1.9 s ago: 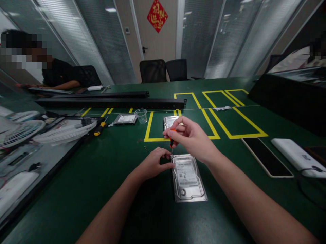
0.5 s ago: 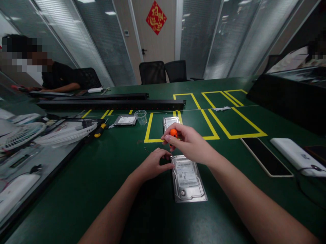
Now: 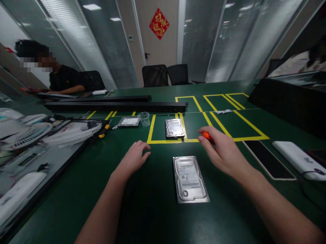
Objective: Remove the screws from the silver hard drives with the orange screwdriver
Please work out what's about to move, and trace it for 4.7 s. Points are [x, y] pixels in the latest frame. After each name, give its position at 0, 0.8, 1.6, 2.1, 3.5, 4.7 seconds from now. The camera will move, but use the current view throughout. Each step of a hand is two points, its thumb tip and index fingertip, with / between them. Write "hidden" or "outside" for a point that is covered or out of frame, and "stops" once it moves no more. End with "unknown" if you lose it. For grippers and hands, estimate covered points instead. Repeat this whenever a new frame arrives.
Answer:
orange and black screwdriver: [208, 137] [202, 157] [202, 161] [204, 158] stops
left hand: [149, 153]/[150, 151] [178, 155]/[179, 157] [187, 155]/[189, 155] [166, 151]/[168, 153] stops
right hand: [200, 139]/[197, 137] [198, 157]/[196, 157] [198, 159]/[192, 158] [199, 157]/[195, 159] [200, 158]/[194, 159] [198, 156]/[193, 156]

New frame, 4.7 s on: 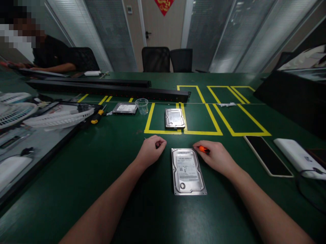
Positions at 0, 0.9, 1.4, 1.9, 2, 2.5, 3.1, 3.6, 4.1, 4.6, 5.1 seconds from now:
orange and black screwdriver: [203, 149] [214, 134] [213, 134] [213, 134] [213, 134] [212, 134] [209, 134] stops
left hand: [164, 143]/[165, 145] [174, 159]/[173, 150] stops
right hand: [197, 149]/[193, 149] [226, 125]/[213, 127] [225, 126]/[211, 126] [224, 126]/[210, 126] [224, 126]/[211, 125] [224, 126]/[210, 126] [219, 125]/[208, 125] [218, 125]/[207, 124] [220, 124]/[205, 124] [219, 124]/[207, 122] [217, 126]/[208, 123]

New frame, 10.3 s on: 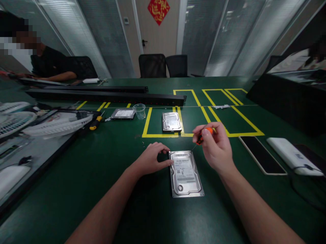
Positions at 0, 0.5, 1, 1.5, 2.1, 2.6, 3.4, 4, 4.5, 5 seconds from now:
orange and black screwdriver: [202, 137] [201, 137] [201, 136] [202, 136] [201, 137] [202, 137] [202, 137] [195, 174] [192, 184] [190, 174]
silver hard drive with white label: [186, 173] [186, 173] [186, 173] [186, 173] [186, 173] [186, 173] [186, 173] [185, 173] [184, 172] [184, 163]
left hand: [172, 163]/[170, 154] [173, 163]/[170, 154] [172, 163]/[170, 154] [172, 163]/[170, 154] [173, 163]/[170, 154] [172, 163]/[170, 154] [172, 163]/[170, 154] [149, 138]/[150, 140] [141, 142]/[143, 141] [141, 141]/[143, 143]
right hand: [203, 131]/[205, 131] [207, 129]/[203, 130] [209, 129]/[202, 129] [213, 128]/[201, 128] [208, 130]/[203, 130] [208, 130]/[205, 130] [205, 133]/[205, 131] [187, 194]/[186, 175] [190, 195]/[181, 182] [190, 184]/[183, 177]

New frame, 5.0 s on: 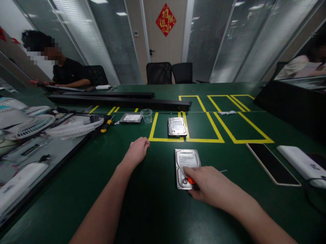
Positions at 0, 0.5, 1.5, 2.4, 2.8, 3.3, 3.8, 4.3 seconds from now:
orange and black screwdriver: [195, 180] [198, 171] [197, 171] [215, 157] [207, 153] [197, 155] [195, 155] [193, 154]
left hand: [148, 144]/[149, 146] [174, 162]/[176, 163] [176, 165]/[178, 166] [175, 167]/[179, 163] [175, 168]/[179, 160] stops
right hand: [195, 190]/[188, 182] [195, 188]/[193, 174] [194, 189]/[194, 175] [206, 161]/[202, 156] [215, 152]/[211, 145] [200, 154]/[197, 150] [198, 154]/[195, 150] [194, 152]/[193, 142]

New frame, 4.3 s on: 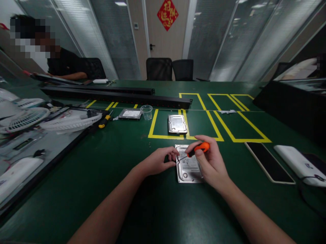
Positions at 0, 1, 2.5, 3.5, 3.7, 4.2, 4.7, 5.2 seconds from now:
orange and black screwdriver: [195, 151] [182, 143] [181, 145] [179, 145] [181, 145] [181, 146] stops
right hand: [196, 150]/[195, 139] [185, 131]/[178, 142] [177, 131]/[180, 134] [176, 133]/[176, 139] [176, 131]/[177, 137] [174, 134]/[179, 137] [175, 135]/[178, 138] [176, 136]/[175, 141]

